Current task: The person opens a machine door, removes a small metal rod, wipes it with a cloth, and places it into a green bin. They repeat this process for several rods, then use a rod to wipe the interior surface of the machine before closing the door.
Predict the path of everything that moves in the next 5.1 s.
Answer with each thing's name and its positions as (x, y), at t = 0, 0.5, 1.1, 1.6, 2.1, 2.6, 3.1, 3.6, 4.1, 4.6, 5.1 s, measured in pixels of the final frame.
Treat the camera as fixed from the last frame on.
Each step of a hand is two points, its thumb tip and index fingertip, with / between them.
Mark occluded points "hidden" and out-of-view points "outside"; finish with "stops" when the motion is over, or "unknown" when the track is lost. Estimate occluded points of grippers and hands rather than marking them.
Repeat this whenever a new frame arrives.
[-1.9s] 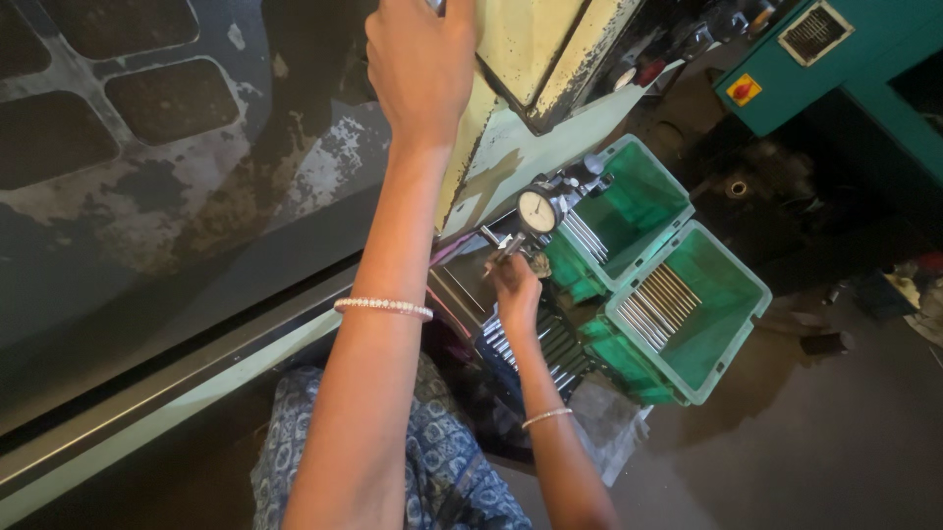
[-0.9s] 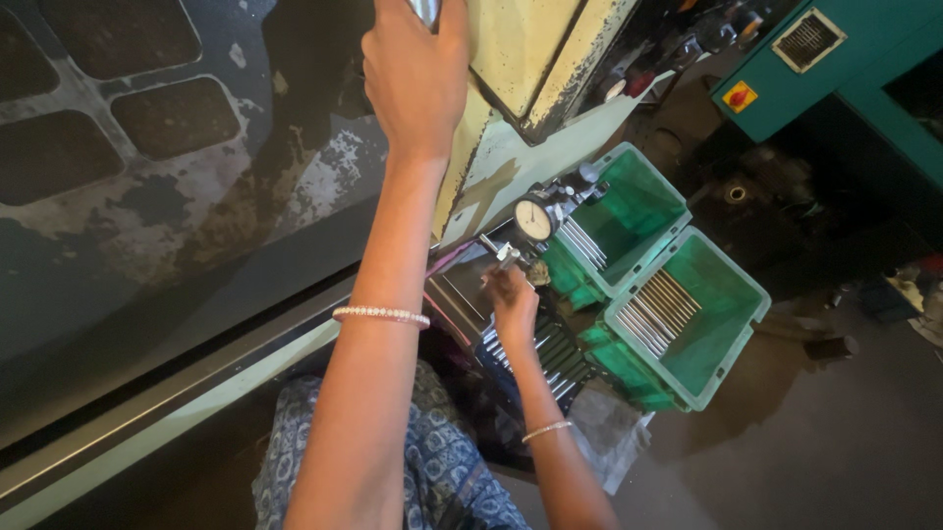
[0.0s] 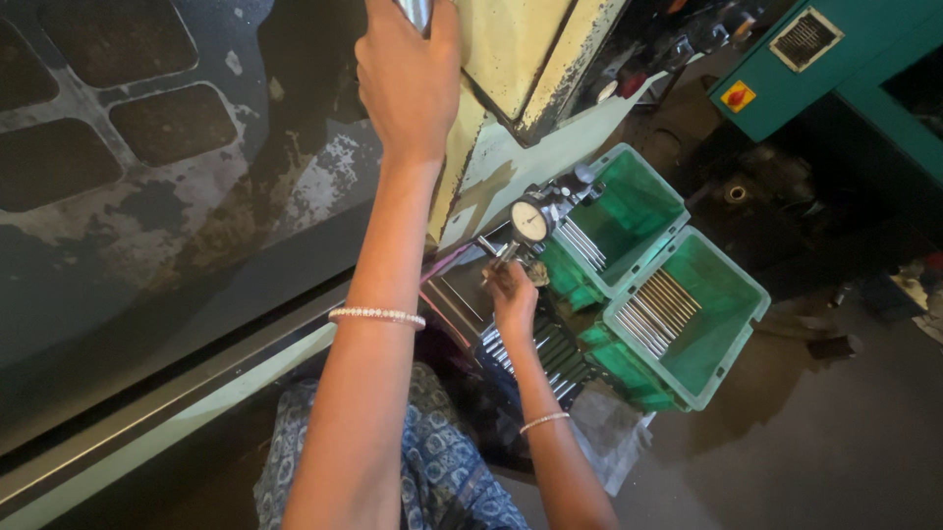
machined steel rod: (500, 264) (543, 266) (515, 290) (482, 318) (453, 319) (420, 360) (480, 349) (400, 359) (430, 395) (501, 331) (483, 317)
notched metal snap gauge: hidden (486, 288) (492, 297) (447, 326) (440, 346) (415, 364) (422, 360) (408, 358) (360, 323) (372, 329) (395, 386)
keyhole plate snap gauge: hidden hidden hidden (446, 363) (424, 395) (399, 432) (398, 433) (382, 427) (382, 392) (446, 353) (439, 351)
left hand: outside/(406, 3) outside (431, 216)/(392, 178) (420, 341)/(429, 321) (415, 334)/(440, 360) (393, 342)/(413, 376) (399, 340)/(416, 378) (388, 335)/(398, 382) (329, 324)/(365, 328) (353, 328)/(379, 324) (377, 339)/(401, 356)
right hand: (490, 282)/(492, 267) (525, 268)/(533, 268) (488, 293)/(498, 282) (461, 311)/(456, 321) (454, 333)/(446, 343) (440, 368)/(439, 368) (440, 370)/(453, 374) (423, 369)/(427, 374) (407, 403)/(414, 388) (474, 338)/(470, 351) (460, 330)/(456, 339)

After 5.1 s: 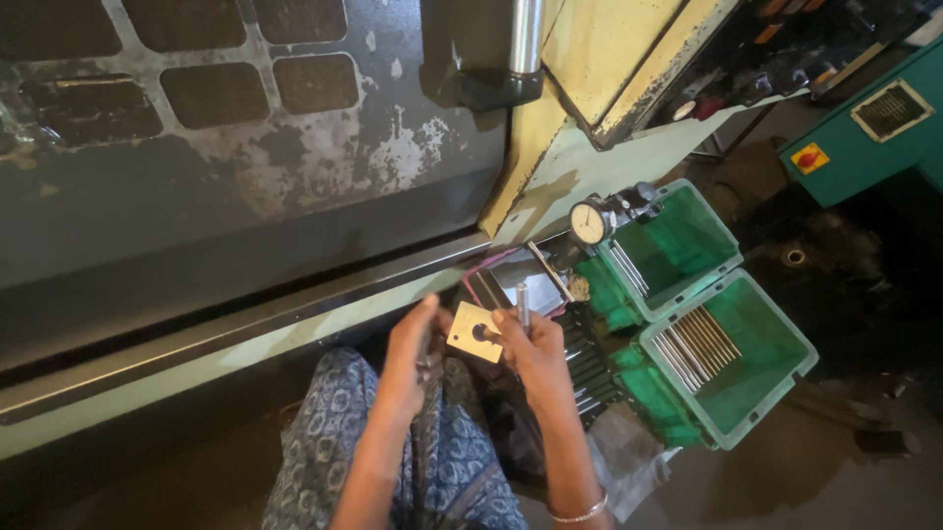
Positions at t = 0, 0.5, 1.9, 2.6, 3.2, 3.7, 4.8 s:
machined steel rod: (523, 308) (483, 317) (508, 335) (450, 326) (497, 328) (483, 311) (466, 319)
notched metal snap gauge: (429, 358) (439, 370) (420, 374) (422, 371) (427, 370) (412, 345) (443, 335)
keyhole plate snap gauge: (476, 331) (469, 334) (453, 330) (456, 335) (459, 330) (457, 330) hidden
left hand: (423, 309)/(440, 330) (454, 316)/(469, 339) (439, 308)/(454, 326) (442, 314)/(455, 335) (445, 308)/(462, 323) (409, 291)/(430, 306) (428, 311)/(445, 293)
right hand: (500, 316)/(493, 324) (508, 324)/(499, 319) (470, 346)/(481, 352) (469, 353)/(470, 340) (464, 341)/(475, 352) (470, 323)/(480, 332) (461, 337)/(471, 329)

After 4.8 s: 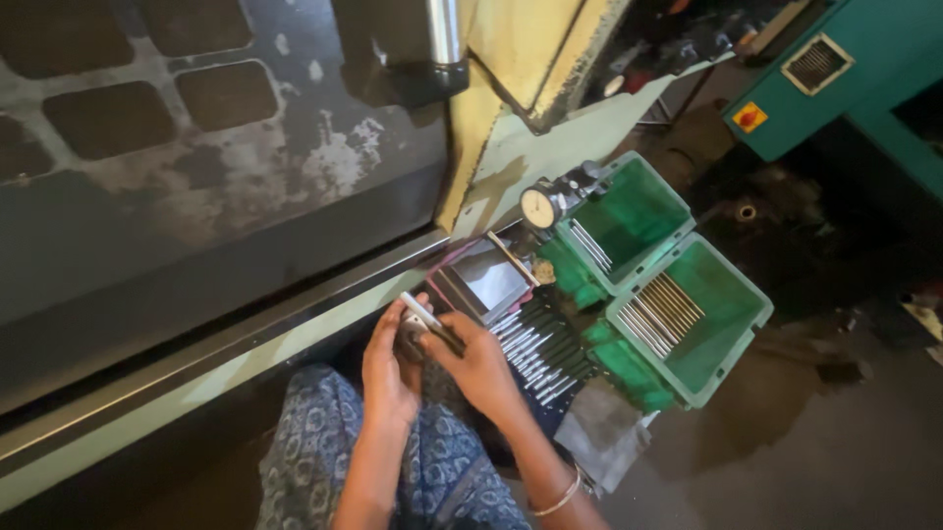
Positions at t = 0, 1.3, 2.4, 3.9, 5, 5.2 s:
machined steel rod: (429, 319) (491, 323) (504, 327) hidden hidden hidden
left hand: (391, 316)/(406, 295) (503, 329)/(498, 297) (517, 340)/(508, 310) (485, 348)/(459, 339) (537, 373)/(528, 333) (501, 367)/(512, 338)
right hand: (427, 339)/(436, 329) (487, 336)/(487, 307) (489, 323)/(488, 289) (527, 300)/(533, 298) (506, 374)/(512, 334) (546, 322)/(527, 325)

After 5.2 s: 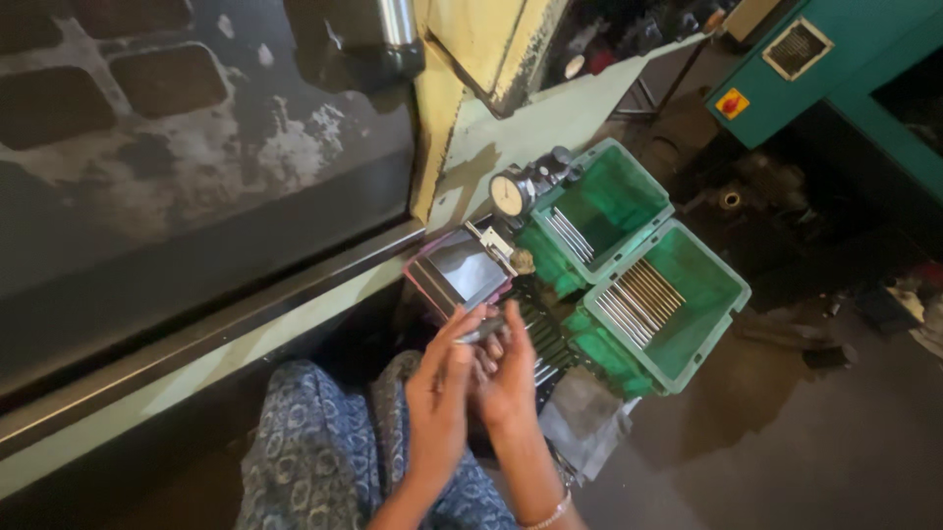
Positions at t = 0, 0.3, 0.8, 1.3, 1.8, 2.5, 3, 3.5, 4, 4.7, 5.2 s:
plain steel rod: (480, 331) (461, 356) (460, 347) (482, 285) (449, 101) (433, 38) (433, 29) (437, 39) (442, 43) stops
left hand: (462, 349)/(475, 321) (399, 309)/(429, 296) (388, 297)/(388, 275) (356, 206)/(348, 214) (290, 105)/(284, 78) (303, 114)/(287, 49) (308, 114)/(283, 45) (306, 124)/(293, 99) (302, 110)/(277, 44) (306, 113)/(280, 46) (306, 128)/(307, 66)
right hand: (514, 306)/(494, 309) (453, 354)/(432, 344) (450, 327)/(423, 309) (479, 259)/(463, 235) (437, 45)/(460, 5) outside outside outside outside stops

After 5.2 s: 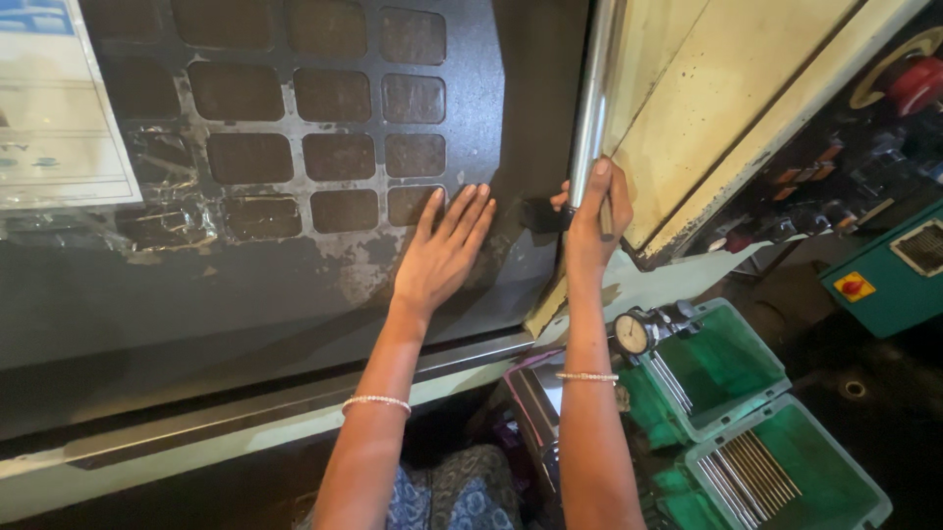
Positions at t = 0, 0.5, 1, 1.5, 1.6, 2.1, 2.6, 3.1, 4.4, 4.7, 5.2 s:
left hand: (472, 240)/(490, 199) (473, 242)/(488, 202) (471, 240)/(488, 202) (479, 243)/(487, 203) (492, 252)/(489, 201) (498, 250)/(505, 202) (475, 216)/(494, 170) (487, 227)/(479, 177) stops

